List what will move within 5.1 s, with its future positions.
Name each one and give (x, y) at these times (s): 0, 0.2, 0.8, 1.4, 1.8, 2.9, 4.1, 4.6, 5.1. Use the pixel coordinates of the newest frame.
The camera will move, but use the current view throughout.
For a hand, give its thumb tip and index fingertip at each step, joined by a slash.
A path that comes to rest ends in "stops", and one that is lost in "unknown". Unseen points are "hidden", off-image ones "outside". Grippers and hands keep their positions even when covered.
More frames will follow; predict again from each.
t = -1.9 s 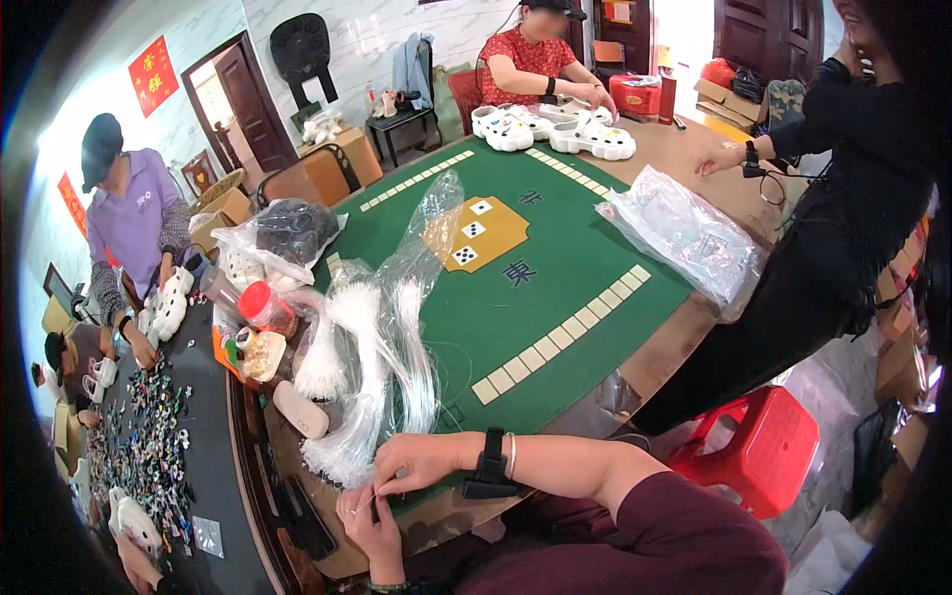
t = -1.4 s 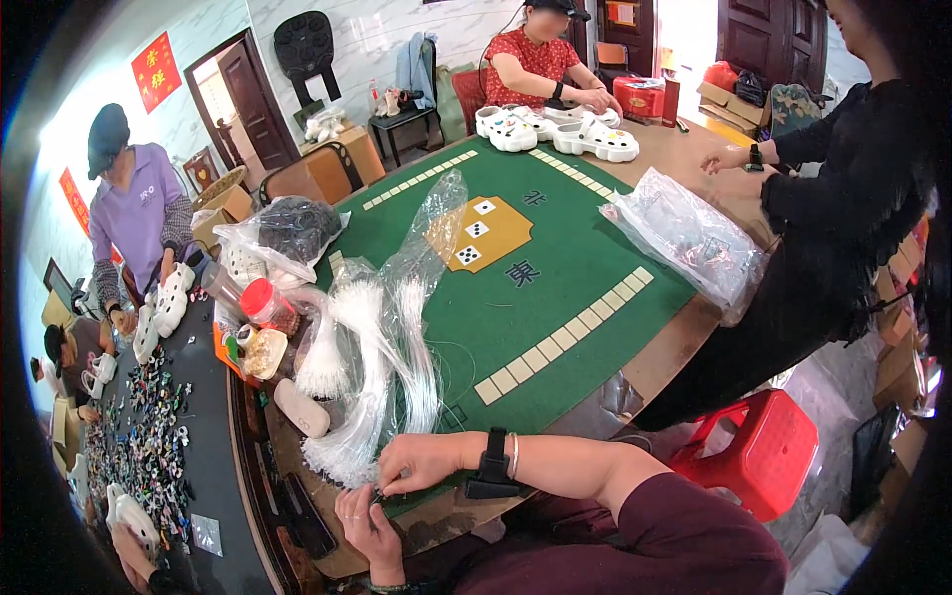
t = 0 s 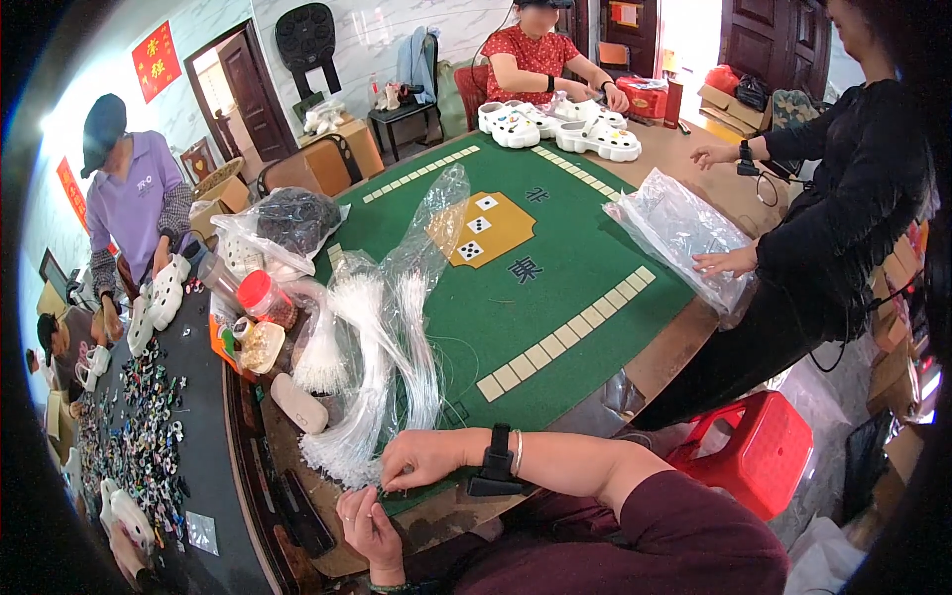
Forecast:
left hand: (374, 503)/(372, 492) (373, 503)/(371, 492) (374, 502)/(373, 491) (372, 501)/(371, 492) (372, 501)/(371, 492) (369, 506)/(367, 492) (392, 493)/(382, 479) (377, 497)/(366, 482) (391, 507)/(377, 493)

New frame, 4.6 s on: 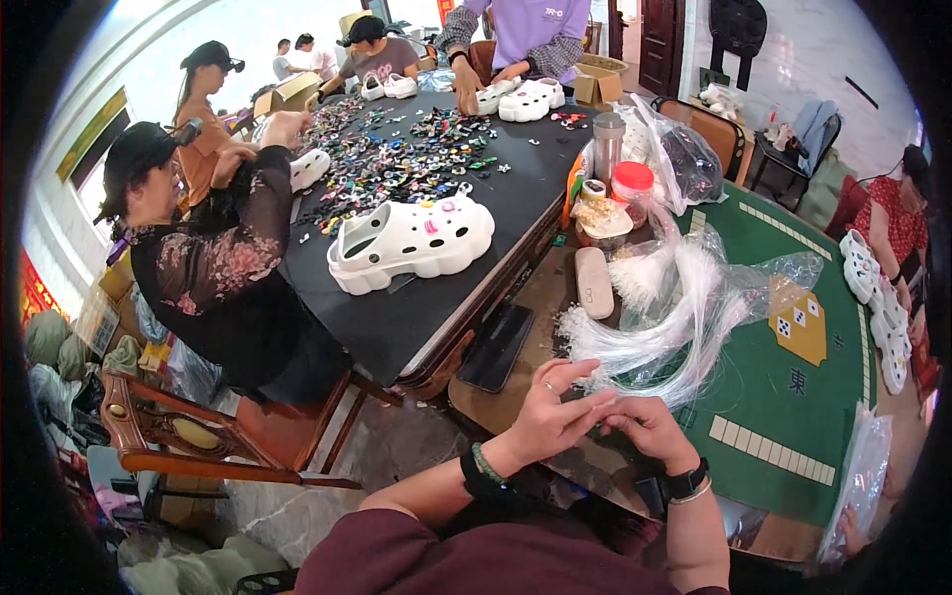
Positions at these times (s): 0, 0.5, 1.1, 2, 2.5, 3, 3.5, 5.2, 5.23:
thin clear plastic tag string: hidden hidden hidden hidden (614, 411) (606, 411) (602, 415) (581, 376) (576, 376)
left hand: (598, 409)/(613, 393) (596, 426)/(610, 408) (607, 424)/(622, 405) (604, 422)/(612, 402) (603, 421)/(608, 406) (599, 415)/(600, 405) (592, 416)/(594, 409) (550, 369)/(555, 364) (537, 359)/(543, 355)
right hand: (609, 421)/(602, 417) (610, 420)/(603, 416) (612, 420)/(607, 414) (613, 420)/(608, 419) (614, 419)/(607, 416) (613, 418)/(608, 414) (610, 418)/(605, 416) (598, 406)/(594, 407) (599, 404)/(596, 405)

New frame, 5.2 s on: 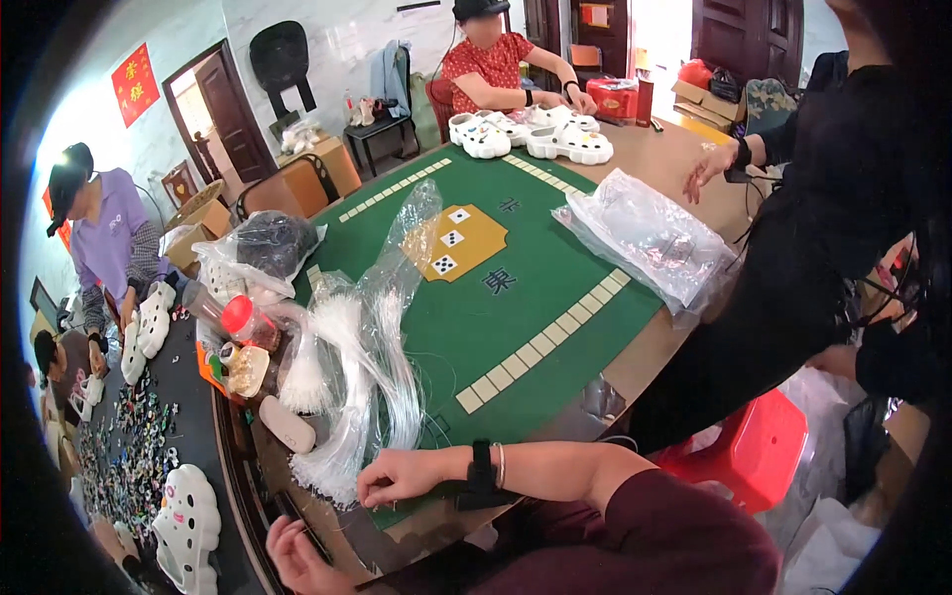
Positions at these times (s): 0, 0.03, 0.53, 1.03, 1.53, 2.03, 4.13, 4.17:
thin clear plastic tag string: (330, 509) (327, 513) (281, 535) (284, 511) (289, 487) (315, 465) hidden hidden
left hand: (303, 534)/(304, 526) (289, 540)/(291, 530) outside/(192, 586) outside (227, 583)/(213, 572) (253, 559)/(250, 553) (202, 547)/(171, 537) (194, 552)/(162, 542)
right hand: (371, 505)/(373, 506) (370, 503)/(372, 504) (365, 472)/(363, 468) (363, 432)/(364, 434) (402, 359)/(398, 361) (412, 334)/(407, 344) (376, 446)/(380, 453) (372, 447)/(376, 454)

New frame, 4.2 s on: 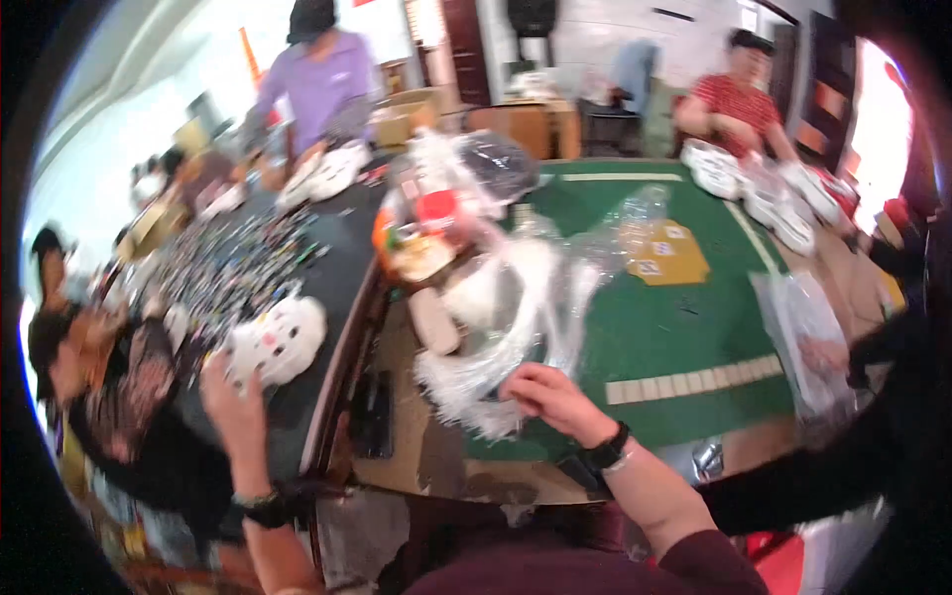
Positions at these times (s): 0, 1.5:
white clog with colorful charms: (268, 347) (519, 403)
left hand: (255, 378)/(226, 351) (491, 494)/(490, 455)
right hand: (513, 385)/(511, 392) (598, 310)/(591, 317)

